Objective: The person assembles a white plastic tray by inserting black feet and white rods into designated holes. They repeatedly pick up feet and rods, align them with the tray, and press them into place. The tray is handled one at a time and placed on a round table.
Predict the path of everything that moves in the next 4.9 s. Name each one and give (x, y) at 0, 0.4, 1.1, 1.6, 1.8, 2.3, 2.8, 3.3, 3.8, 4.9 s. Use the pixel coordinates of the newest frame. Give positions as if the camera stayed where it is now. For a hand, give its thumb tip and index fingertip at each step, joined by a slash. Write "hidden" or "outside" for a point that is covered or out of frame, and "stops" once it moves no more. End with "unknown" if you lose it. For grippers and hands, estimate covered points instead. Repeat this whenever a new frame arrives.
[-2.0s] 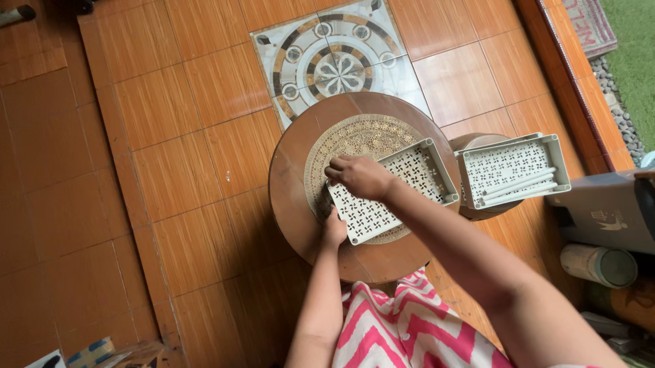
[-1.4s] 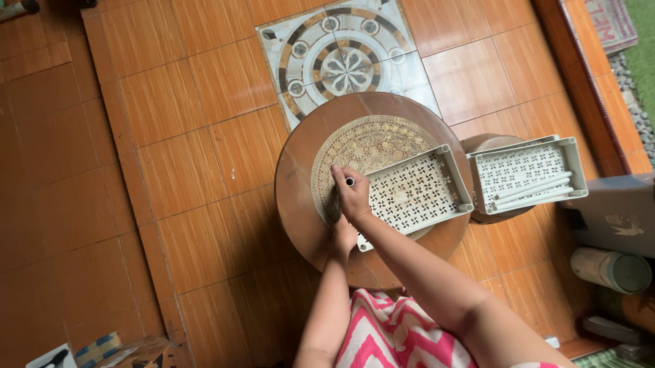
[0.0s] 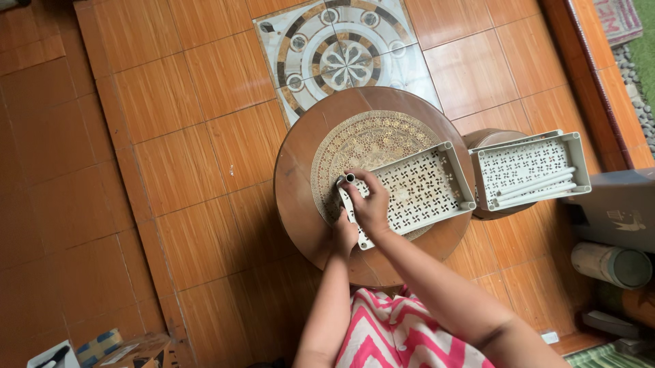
white plastic rod: (349, 180) (350, 175) (344, 179) (351, 196) (350, 187) (347, 194) (349, 186) (355, 182) (358, 166) (529, 201)
left hand: (351, 219)/(346, 202) (350, 223)/(346, 203) (352, 220)/(345, 202) (358, 223)/(350, 207) (356, 224)/(349, 208) (332, 213)/(330, 207) (352, 227)/(345, 213) (353, 213)/(346, 196) (349, 222)/(344, 207) (534, 216)/(523, 184)
right hand: (346, 183)/(348, 175) (332, 165)/(338, 183) (324, 176)/(334, 189) (340, 187)/(342, 191) (336, 174)/(335, 185) (341, 193)/(342, 188) (330, 189)/(348, 197) (347, 181)/(348, 185) (344, 168)/(351, 175) (528, 195)/(525, 196)

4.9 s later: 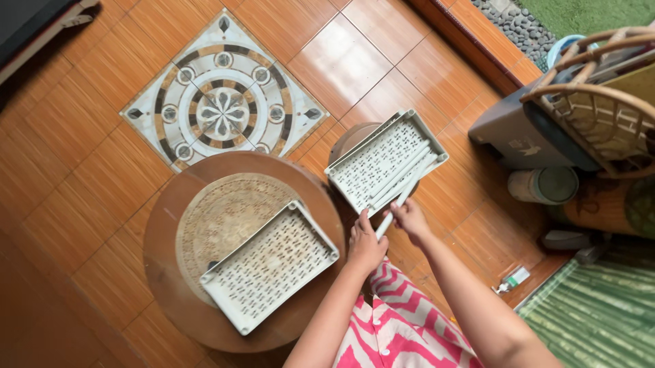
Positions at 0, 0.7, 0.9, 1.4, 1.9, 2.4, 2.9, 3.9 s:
white perforated plastic tray: (269, 267) (269, 267) (269, 267) (268, 262) (268, 276) (262, 285) (224, 326) (233, 313)
white plastic rod: (397, 208) (402, 180) stops
black caster wheel: (213, 266) (213, 266) (213, 266) (204, 268) (202, 282) (218, 296) (245, 320) (253, 295)
left hand: (385, 237)/(363, 208) (361, 255)/(354, 245) (352, 262)/(345, 251) (284, 307)/(273, 294) (264, 322)/(268, 316) (259, 334)/(264, 323) (263, 351)/(249, 325) (256, 313)/(252, 306)
right hand: (391, 204)/(391, 204) (394, 185)/(391, 188) (380, 210)/(380, 215) (329, 243)/(335, 237) (336, 253)/(338, 260) (307, 251)/(320, 246) (267, 355)/(266, 331) (284, 350)/(283, 333)

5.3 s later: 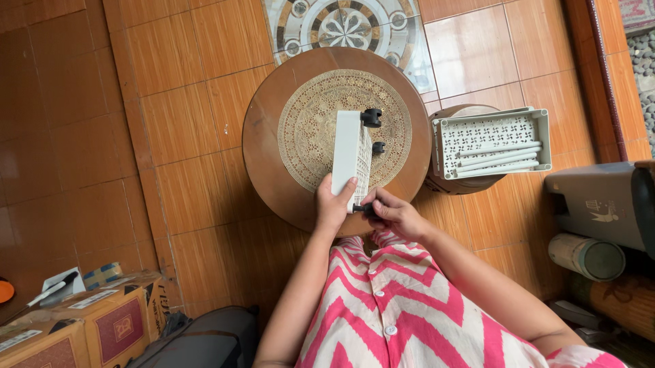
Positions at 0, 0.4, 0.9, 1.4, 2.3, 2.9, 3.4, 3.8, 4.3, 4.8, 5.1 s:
white perforated plastic tray: (351, 159) (352, 160) (352, 159) (357, 157) (335, 148) (322, 158) (330, 157) (324, 151) stops
black caster wheel: (368, 210) (373, 204) (365, 207) (366, 209) (385, 210) (435, 194) (477, 168) (460, 139) (456, 142) (455, 129) (450, 125)
black caster wheel: (372, 118) (374, 119) (373, 116) (384, 119) (365, 109) (379, 143) (387, 163) (375, 158) stops
black caster wheel: (378, 148) (377, 148) (378, 150) (379, 149) hidden hidden (303, 103) (297, 95) stops
left hand: (354, 180)/(351, 177) (355, 179)/(351, 176) (354, 177)/(351, 174) (364, 181)/(359, 179) (347, 177)/(341, 174) (362, 203)/(362, 201) (396, 194)/(392, 178) (430, 179)/(430, 172) (445, 180)/(446, 174) (426, 190)/(428, 185) (379, 190)/(362, 179)
right hand: (375, 200)/(366, 203) (371, 213)/(365, 201) (360, 212)/(366, 212) (366, 210)/(369, 224) (384, 200)/(377, 204) (436, 186)/(430, 186) (477, 163)/(474, 164) (458, 136)/(457, 138) (455, 132)/(456, 133) (460, 129)/(461, 127) (469, 141)/(468, 139)

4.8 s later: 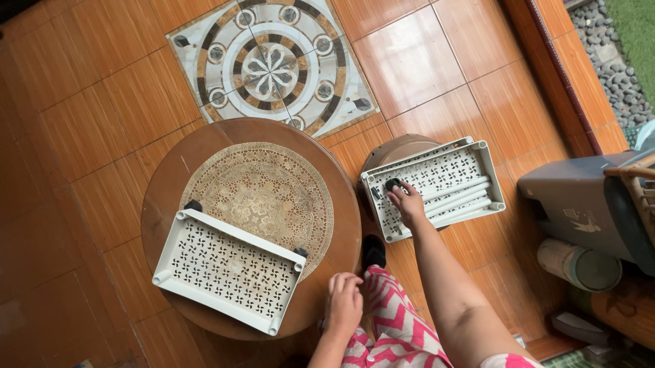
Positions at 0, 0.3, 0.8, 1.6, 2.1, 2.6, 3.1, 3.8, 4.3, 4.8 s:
white perforated plastic tray: (229, 272) (227, 275) (214, 308) outside outside outside outside outside outside outside
black caster wheel: (300, 252) (300, 252) (288, 268) (239, 333) (247, 334) (244, 333) (252, 332) (265, 327) (243, 338) (239, 357)
black caster wheel: (192, 205) (192, 205) (193, 221) (226, 267) (238, 282) (251, 279) (248, 283) (234, 270) (205, 299) (199, 300)
left hand: (356, 290)/(358, 283) (309, 291)/(287, 284) (276, 318)/(270, 314) outside/(175, 363) outside (238, 354)/(222, 332) (245, 351)/(229, 329) outside/(185, 350) outside/(217, 362) outside/(230, 351)
right hand: (395, 187)/(399, 181) (407, 201)/(406, 197) (346, 277)/(344, 274) (226, 364)/(217, 348) (223, 338)/(226, 337) (217, 362)/(219, 345) (232, 356)/(229, 341) (248, 334)/(251, 332) outside/(217, 350) outside

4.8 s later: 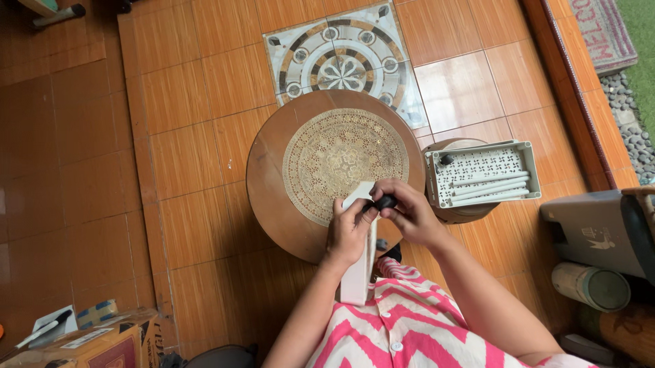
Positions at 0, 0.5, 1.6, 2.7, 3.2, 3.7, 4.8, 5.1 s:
white perforated plastic tray: (357, 243) (345, 199) (361, 201) (345, 210) stops
black caster wheel: (384, 203) (385, 202) (306, 184) (368, 201) (398, 198) (414, 193) (404, 211) (438, 191)
black caster wheel: (352, 163) (349, 162) (386, 143) (372, 158) stops
left hand: (375, 209)/(371, 203) (379, 211)/(372, 204) (300, 195)/(309, 190) (366, 209)/(360, 201) (384, 205)/(381, 208) (401, 221)/(391, 201) (385, 213)/(381, 234) (379, 212)/(382, 224)
right hand: (380, 211)/(379, 198) (384, 198)/(378, 191) (383, 204)/(403, 199) (369, 199)/(364, 197) (388, 200)/(387, 197) (406, 195)/(403, 193) (401, 220)/(398, 206) (433, 193)/(431, 189)

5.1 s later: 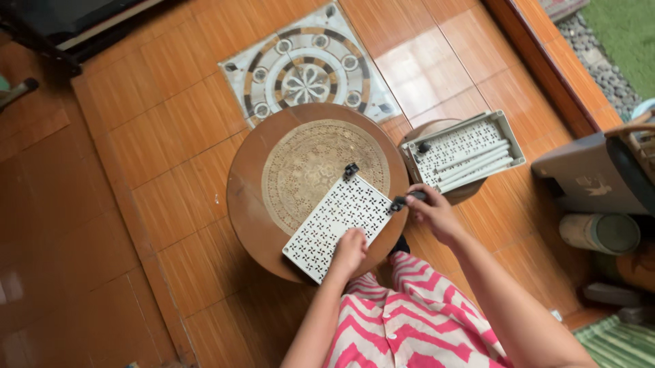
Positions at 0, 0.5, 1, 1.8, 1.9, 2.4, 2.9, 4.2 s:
white perforated plastic tray: (338, 227) (338, 227) (338, 227) (332, 236) (332, 237) (328, 237) (322, 234) (317, 228)
black caster wheel: (413, 197) (446, 164) (441, 154) (447, 155) stops
black caster wheel: (350, 171) (350, 171) (350, 171) (348, 174) (348, 175) (343, 186) (326, 250) (413, 193)
left hand: (361, 227)/(367, 237) (439, 201)/(433, 206) (431, 191)/(426, 193) (300, 263)/(287, 263) (300, 263)/(290, 261) (305, 279)/(307, 275) (315, 260)/(309, 225) (317, 234)/(300, 210)
right hand: (409, 199)/(408, 194) (439, 166)/(444, 159) (443, 157)/(450, 149) (373, 205)/(372, 185) (366, 204)/(373, 182) (343, 192)/(353, 180) (328, 240)/(322, 206) (408, 199)/(415, 189)

